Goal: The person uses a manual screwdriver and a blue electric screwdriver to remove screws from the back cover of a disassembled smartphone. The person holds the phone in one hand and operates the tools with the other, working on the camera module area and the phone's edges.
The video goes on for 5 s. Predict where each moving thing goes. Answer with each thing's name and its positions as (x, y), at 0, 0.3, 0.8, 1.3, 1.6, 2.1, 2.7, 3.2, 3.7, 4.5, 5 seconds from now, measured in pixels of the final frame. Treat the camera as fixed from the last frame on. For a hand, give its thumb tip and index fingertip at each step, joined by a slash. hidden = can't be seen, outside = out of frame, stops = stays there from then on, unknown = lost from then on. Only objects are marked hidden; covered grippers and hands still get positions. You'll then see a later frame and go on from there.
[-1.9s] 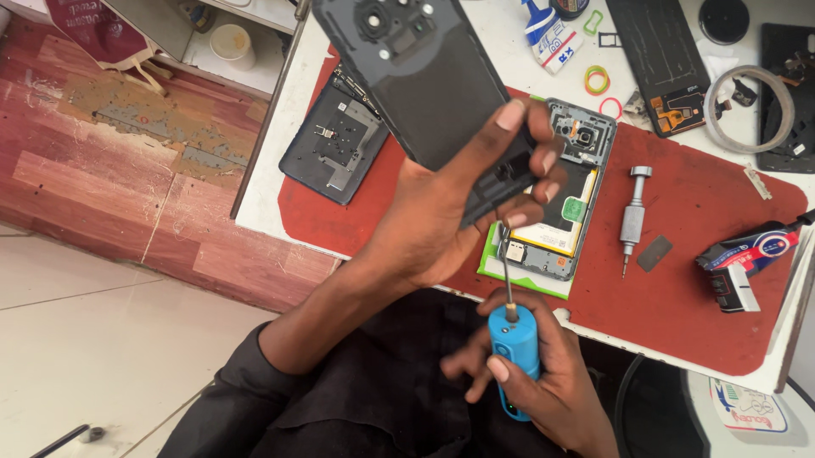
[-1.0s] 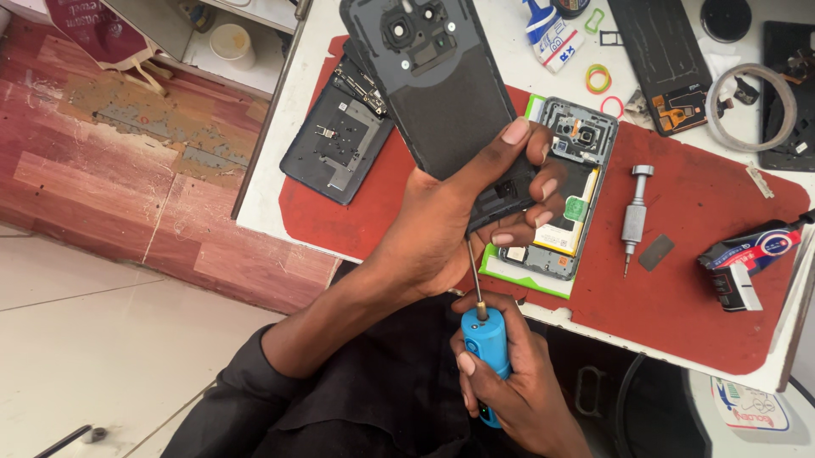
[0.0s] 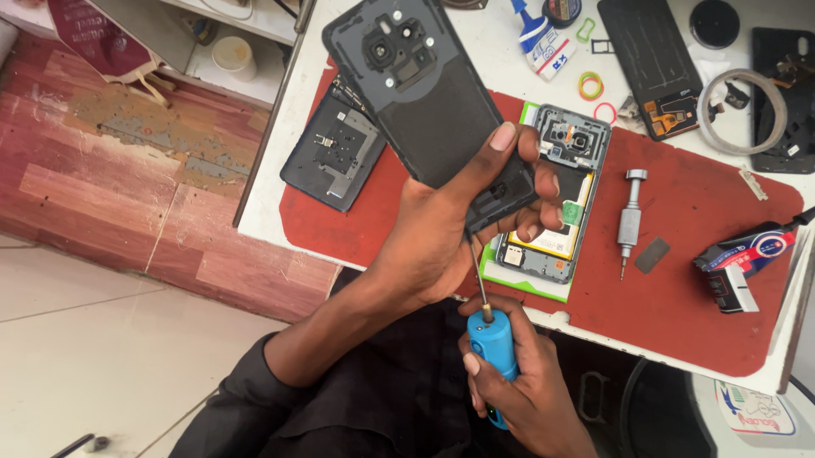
dark gray phone back cover: (433, 108) (436, 108) (439, 111) (433, 112) (431, 115) (413, 111) (412, 116) (406, 117) (387, 111) (407, 121) (412, 124)
blue electric screwdriver: (492, 352) (500, 348) (500, 344) (496, 350) (503, 348) (504, 332) (504, 311) (504, 322) (493, 335) (501, 329) (509, 329)
left hand: (498, 132)/(530, 162) (499, 133)/(533, 160) (507, 134)/(541, 161) (502, 132)/(545, 164) (499, 135)/(545, 156) (481, 128)/(525, 152) (471, 116)/(511, 155) (470, 123)/(518, 153) (474, 128)/(519, 155) (482, 138)/(523, 161) (488, 142)/(529, 171)
right hand: (466, 357)/(466, 311) (471, 350)/(475, 305) (471, 344)/(477, 300) (469, 352)/(474, 308) (473, 348)/(478, 304) (475, 334)/(482, 288) (476, 312)/(489, 269) (472, 322)/(488, 275) (462, 340)/(470, 284) (469, 327)/(481, 283) (475, 328)/(487, 283)

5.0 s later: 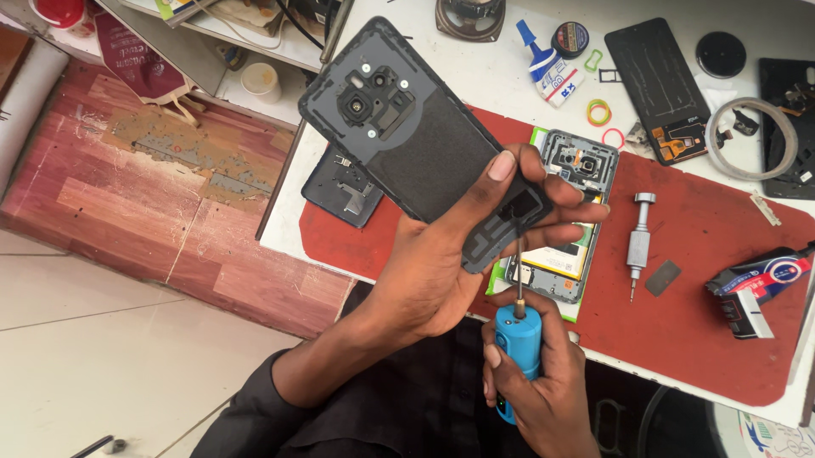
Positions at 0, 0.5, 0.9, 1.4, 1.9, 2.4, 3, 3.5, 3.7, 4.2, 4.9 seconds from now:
dark gray phone back cover: (425, 145) (431, 148) (428, 146) (429, 145) (432, 151) (436, 170) (437, 193) (437, 192) (436, 200) (428, 196) (422, 188)
left hand: (497, 162)/(537, 190) (503, 169)/(549, 188) (498, 163)/(547, 188) (501, 169)/(544, 189) (502, 175)/(547, 187) (525, 195)/(552, 185) (553, 240)/(540, 209) (554, 239)/(545, 209) (556, 240)/(543, 211) (550, 236)/(539, 206) (539, 243)/(528, 209)
right hand: (484, 345)/(497, 301) (493, 344)/(506, 298) (493, 347)/(505, 301) (497, 347)/(510, 302) (500, 344)/(513, 300) (492, 336)/(506, 293) (488, 340)/(507, 294) (490, 341)/(508, 295) stops

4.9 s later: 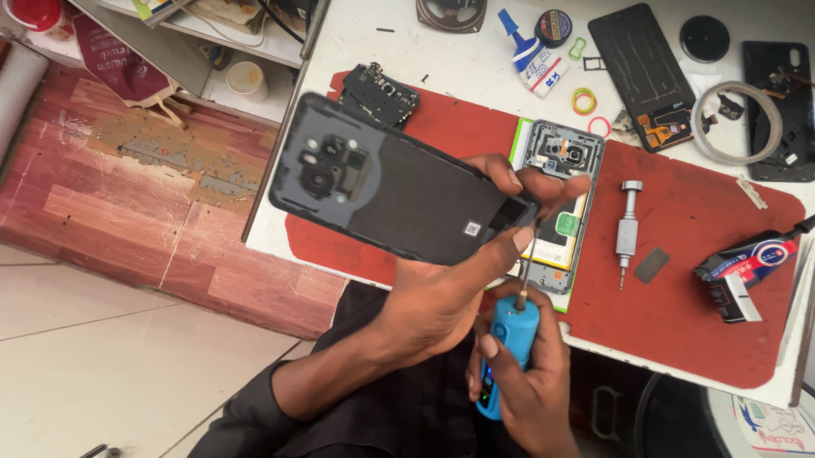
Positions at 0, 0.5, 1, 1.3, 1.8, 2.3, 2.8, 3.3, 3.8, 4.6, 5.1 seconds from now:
dark gray phone back cover: (404, 184) (411, 153) (419, 147) (428, 150) (439, 150) (434, 150) (422, 145) (425, 150) (425, 151) (424, 155) (430, 158)
blue electric screwdriver: (512, 341) (534, 351) (535, 351) (541, 350) (555, 352) (550, 351) (553, 353) (545, 349) stops
left hand: (524, 237)/(512, 202) (484, 183)/(532, 203) (494, 192)/(535, 203) (502, 197)/(540, 208) (503, 202)/(537, 221) (498, 209)/(533, 225) (486, 208)/(519, 221) (490, 210)/(517, 217) (490, 209)/(521, 221) (487, 213)/(522, 226) (493, 219)/(527, 230)
right hand: (488, 333)/(498, 291) (500, 353)/(510, 302) (501, 353)/(510, 307) (508, 352)/(520, 307) (525, 360)/(539, 306) (522, 360)/(536, 304) (522, 360)/(535, 305) (517, 359)/(528, 302) (517, 357)/(530, 296) (517, 357)/(525, 296) (514, 353)/(521, 293)

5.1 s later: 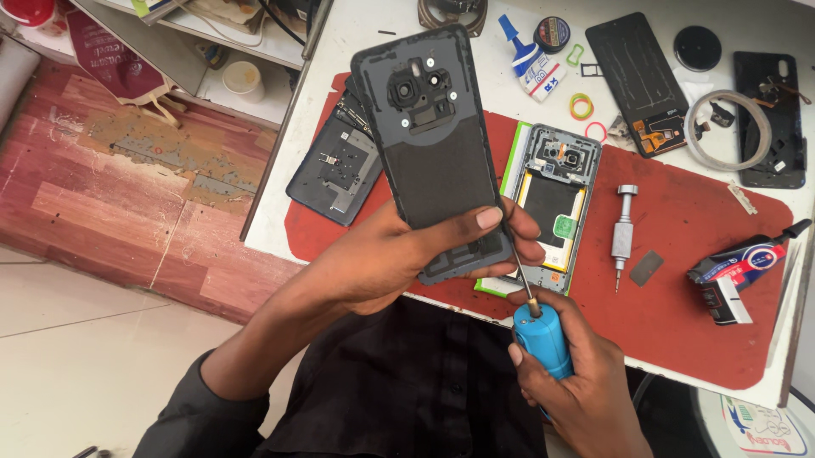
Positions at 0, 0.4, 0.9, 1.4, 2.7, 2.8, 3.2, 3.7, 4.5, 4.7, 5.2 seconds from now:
dark gray phone back cover: (433, 154) (435, 155) (433, 157) (439, 157) (438, 163) (438, 162) (438, 162) (442, 162) (441, 160) (440, 160) (448, 161)
blue electric screwdriver: (542, 343) (543, 343) (544, 341) (541, 342) (541, 346) (541, 346) (542, 347) (544, 347) (544, 347) (542, 347) (564, 349)
left hand: (494, 212)/(526, 225) (495, 212)/(527, 222) (491, 213)/(530, 220) (497, 213)/(533, 223) (504, 250)/(530, 222) (502, 246)/(528, 221) (499, 246)/(525, 220) (500, 250)/(533, 221) (501, 247)/(533, 222) (500, 247)/(532, 222) (478, 210)/(506, 195)
right hand: (512, 352)/(518, 292) (511, 350)/(517, 293) (511, 347)/(516, 294) (510, 349)/(517, 296) (508, 351)/(518, 301) (509, 352)/(518, 300) (511, 350)/(521, 296) (511, 353)/(523, 296) (509, 350)/(523, 297) (509, 351)/(522, 298) (528, 348)/(537, 304)

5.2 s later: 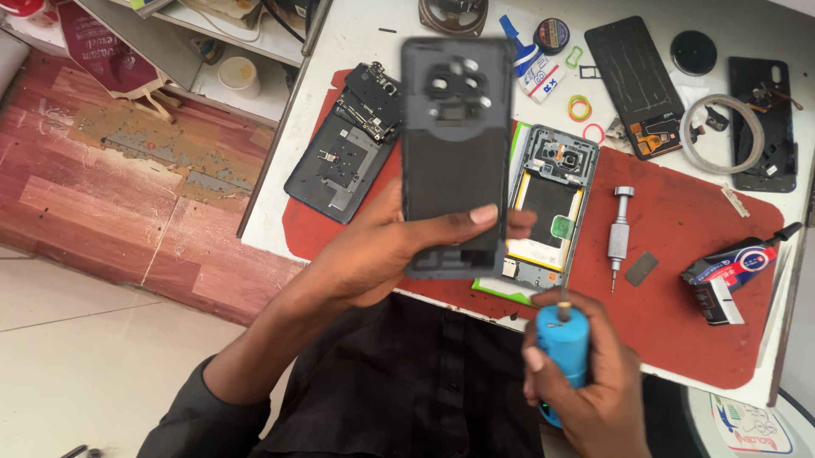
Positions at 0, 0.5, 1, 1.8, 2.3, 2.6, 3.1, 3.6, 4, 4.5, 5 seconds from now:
dark gray phone back cover: (455, 159) (473, 160) (469, 162) (469, 161) (467, 161) (476, 169) (486, 179) (482, 177) stops
blue electric screwdriver: (563, 349) (520, 350) (513, 348) stops
left hand: (485, 209)/(510, 194) (493, 204)/(522, 213) (497, 206)/(526, 220) (498, 205)/(528, 210) (497, 204)/(527, 209) (505, 211)/(532, 215) (510, 220)/(539, 226) (508, 217)/(535, 221) (503, 215)/(531, 218) (505, 217)/(532, 221) (503, 222)/(532, 223)
right hand: (527, 347)/(537, 304) (486, 349)/(493, 308) (482, 346)/(491, 306) (481, 341)/(490, 303) (482, 338)/(491, 300) (481, 337)/(489, 298) (490, 335)/(498, 298) stops

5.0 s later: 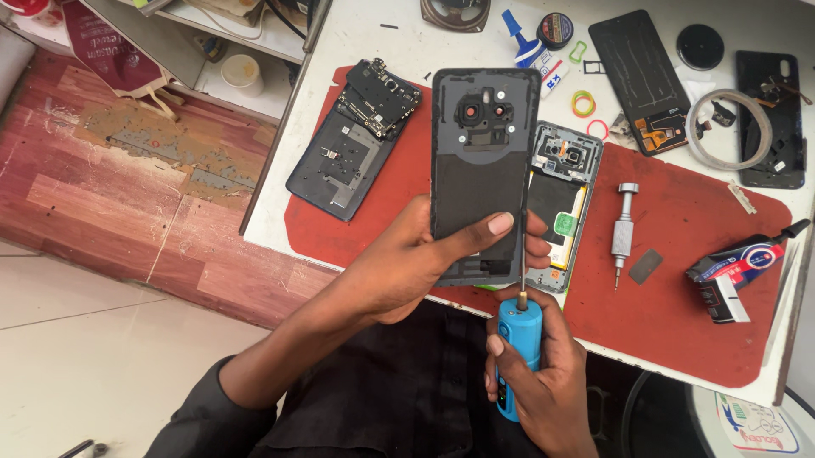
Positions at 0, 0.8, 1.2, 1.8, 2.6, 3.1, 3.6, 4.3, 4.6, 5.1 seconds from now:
blue electric screwdriver: (520, 342) (519, 341) (519, 339) (521, 340) (524, 341) (525, 342) (526, 341) (529, 341) (528, 345) (572, 339)
left hand: (506, 222)/(534, 222) (509, 225)/(535, 229) (509, 231)/(538, 231) (505, 229)/(536, 227) (504, 227)/(534, 227) (504, 229)/(536, 226) (506, 230)/(537, 233) (505, 235)/(538, 235) (499, 234)/(534, 208) (492, 236)/(531, 209)
right hand: (491, 336)/(501, 295) (491, 334)/(501, 296) (493, 331)/(504, 291) (495, 334)/(508, 291) (496, 335)/(509, 293) (498, 336)/(509, 292) (497, 334)/(510, 292) (499, 335)/(512, 293) (498, 344)/(509, 299) (538, 332)/(548, 294)

